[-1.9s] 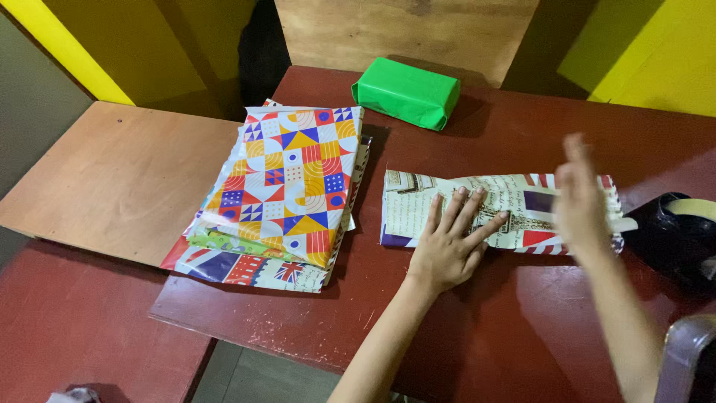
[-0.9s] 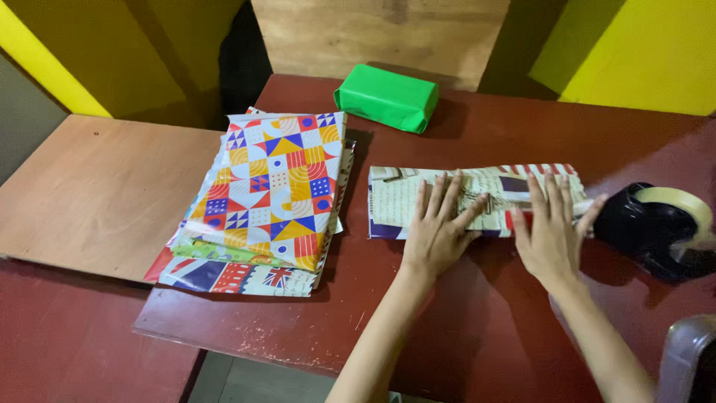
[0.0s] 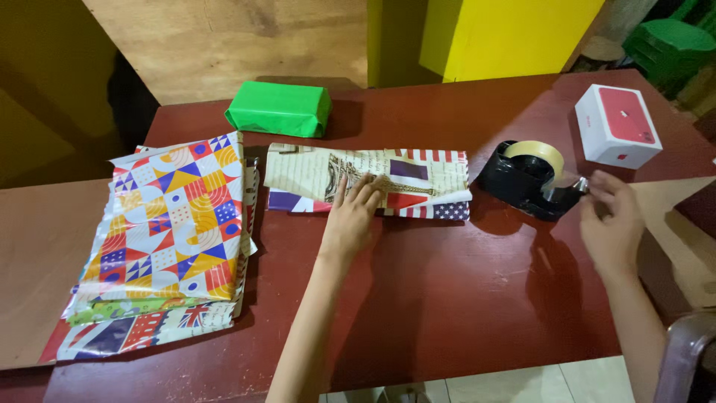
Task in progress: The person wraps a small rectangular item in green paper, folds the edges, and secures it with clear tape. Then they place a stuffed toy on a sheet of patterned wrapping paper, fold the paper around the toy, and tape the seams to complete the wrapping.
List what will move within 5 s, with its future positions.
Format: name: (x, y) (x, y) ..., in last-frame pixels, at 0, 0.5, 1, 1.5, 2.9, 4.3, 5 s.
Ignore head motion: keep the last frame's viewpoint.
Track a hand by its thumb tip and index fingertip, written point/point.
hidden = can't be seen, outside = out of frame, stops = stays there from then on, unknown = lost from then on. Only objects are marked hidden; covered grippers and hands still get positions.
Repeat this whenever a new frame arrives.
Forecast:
strip of clear tape: hidden hidden hidden hidden (568, 212) hidden (574, 192)
left hand: (364, 215)/(380, 186) (475, 204)/(488, 165) (567, 219)/(563, 140) (562, 220)/(560, 134) (552, 217)/(551, 139) (567, 184)/(575, 180) (574, 189)/(567, 176)
right hand: (585, 199)/(597, 177) (562, 185)/(571, 179) (560, 190)/(555, 197) (567, 182)/(558, 191) (582, 223)/(575, 224) (599, 194)/(588, 198) (583, 199)/(572, 196)

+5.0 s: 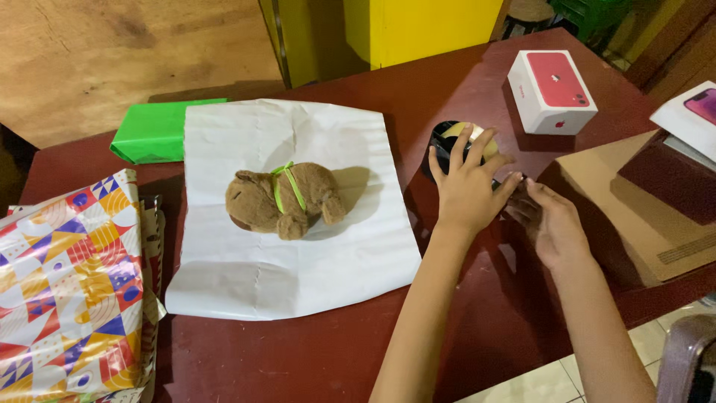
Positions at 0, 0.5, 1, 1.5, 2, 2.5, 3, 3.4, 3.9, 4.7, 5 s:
Eiffel Tower and flag patterned wrapping paper: (289, 210) (289, 210) (289, 210) (289, 210) (289, 210) (302, 218) (308, 219) (278, 226) (286, 236) (279, 203) (281, 199)
brown capybara plush toy: (283, 198) (283, 198) (283, 198) (283, 198) (283, 198) (298, 208) (306, 202) (296, 202) (297, 205) hidden hidden
strip of clear tape: (521, 179) (521, 184) (519, 181) (539, 186) (415, 160) (368, 141) (322, 123) (287, 108) (298, 129) (281, 128) (282, 122)
left hand: (517, 180)/(509, 166) (517, 179)/(510, 165) (518, 179)/(511, 168) (517, 177)/(510, 158) (344, 143)/(338, 115) (241, 149)/(208, 126) (250, 135)/(238, 126) (209, 187)/(225, 164) (306, 316)/(307, 260) (286, 194)/(292, 179) (289, 182)/(286, 162)
right hand: (531, 185)/(520, 184) (527, 185)/(518, 185) (526, 184)/(516, 186) (552, 188)/(558, 185) (421, 170)/(428, 139) (307, 185)/(313, 112) (304, 181)/(333, 92) (305, 180)/(296, 112) (309, 173)/(301, 108) (304, 175)/(283, 100) (298, 162)/(280, 89)

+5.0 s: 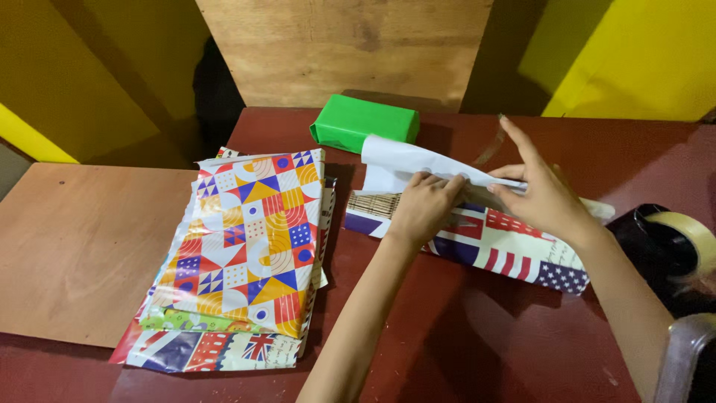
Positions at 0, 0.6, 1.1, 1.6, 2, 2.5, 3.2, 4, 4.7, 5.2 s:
Eiffel Tower and flag patterned wrapping paper: (472, 222) (470, 219) (466, 244) (464, 245) (454, 247) (456, 247) (453, 245) (472, 212) (467, 211) (462, 214)
strip of clear tape: (490, 148) (471, 158) (485, 141) (498, 143) (477, 167) (475, 164) (478, 165) (498, 138) (484, 152) (465, 194)
left hand: (455, 200)/(459, 181) (459, 203)/(456, 180) (435, 248)/(440, 198) (433, 252)/(440, 201) (437, 328)/(449, 301) (435, 310)/(455, 293) (429, 304)/(452, 287) (458, 199)/(453, 181) (472, 218)/(463, 198) (474, 228)/(459, 196)
right hand: (489, 189)/(503, 117) (477, 199)/(490, 129) (492, 177)/(508, 117) (487, 189)/(501, 127) (477, 219)/(486, 147) (468, 212)/(485, 143) (474, 209)/(487, 147) (495, 179)/(505, 117) (493, 186)/(498, 126) (477, 223)/(474, 173)

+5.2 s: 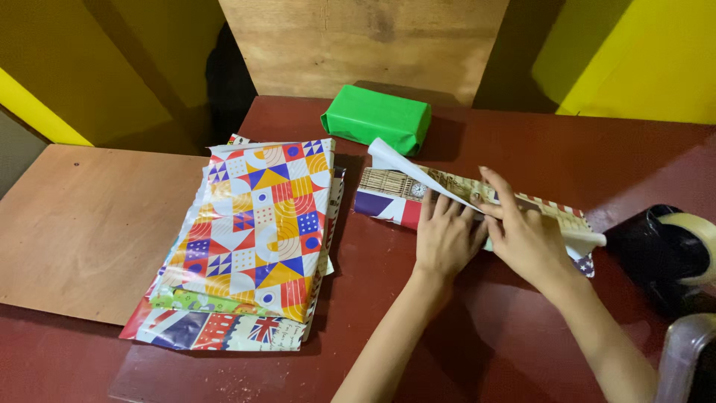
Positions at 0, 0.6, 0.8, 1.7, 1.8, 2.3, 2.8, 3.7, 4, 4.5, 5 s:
strip of clear tape: (479, 190) hidden hidden hidden hidden (478, 211) hidden hidden hidden hidden hidden
left hand: (486, 225)/(473, 192) (475, 242)/(453, 194) (466, 245)/(451, 200) (465, 239)/(449, 202) (468, 237)/(446, 201) (473, 239)/(445, 192) (473, 238)/(444, 202) (461, 205)/(439, 202) (458, 207)/(440, 203) (456, 207)/(397, 197) (446, 212)/(455, 179)
right hand: (489, 220)/(489, 169) (486, 230)/(496, 198) (484, 227)/(501, 195) (474, 233)/(479, 226) (481, 235)/(486, 228) (505, 223)/(511, 220) (501, 229)/(503, 214) (505, 222)/(508, 207) (500, 222)/(520, 188) (498, 218)/(518, 190) (490, 232)/(502, 200)

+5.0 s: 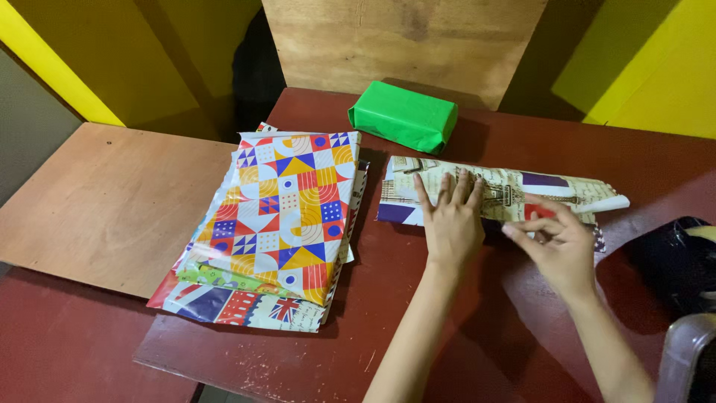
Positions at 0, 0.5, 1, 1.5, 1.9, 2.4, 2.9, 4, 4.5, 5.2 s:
strip of clear tape: hidden (502, 276) (530, 288) (530, 297) stops
left hand: (467, 210)/(478, 178) (460, 209)/(476, 177) (490, 219)/(478, 177) (473, 212)/(483, 189) (471, 215)/(483, 196) (484, 192)/(486, 182) (477, 182)/(474, 168) (465, 216)/(485, 192) (421, 186)/(376, 154) (434, 199)/(414, 144)
right hand: (511, 232)/(525, 201) (527, 285)/(521, 247) (531, 305)/(545, 258) (523, 232)/(520, 222) (534, 222)/(536, 219) (594, 215)/(604, 213) (592, 221)/(591, 229) (498, 229)/(495, 193) (503, 226)/(497, 198) (505, 222)/(499, 195)

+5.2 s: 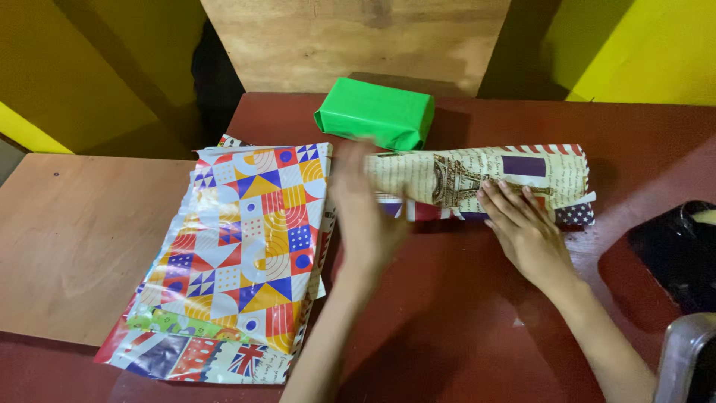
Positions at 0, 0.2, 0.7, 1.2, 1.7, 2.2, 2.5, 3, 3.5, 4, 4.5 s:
Eiffel Tower and flag patterned wrapping paper: (475, 185) (478, 186) (492, 193) (479, 204) (491, 204) stops
strip of clear tape: (518, 316) (518, 316) (518, 316) (518, 316) (518, 316) (518, 316) (518, 316) (549, 310) (573, 320) (497, 246) (500, 245)
left hand: (409, 209)/(380, 152) (463, 223)/(480, 177) (462, 209)/(485, 177) (455, 242)/(488, 216) (467, 247)/(494, 224) (468, 247)/(493, 224) (467, 248)/(494, 223) (469, 248)/(494, 223) (464, 242)/(491, 216) (485, 262)/(482, 221) (482, 244)/(477, 231)
right hand: (489, 223)/(480, 195) (490, 224)/(483, 201) (523, 226)/(515, 201) (550, 241)/(550, 227) (541, 286)/(542, 268) (547, 285)/(551, 273) (549, 290)/(544, 267) (544, 302)/(543, 296) (591, 301)/(584, 297) (537, 240)/(530, 227) (536, 240)/(533, 227)

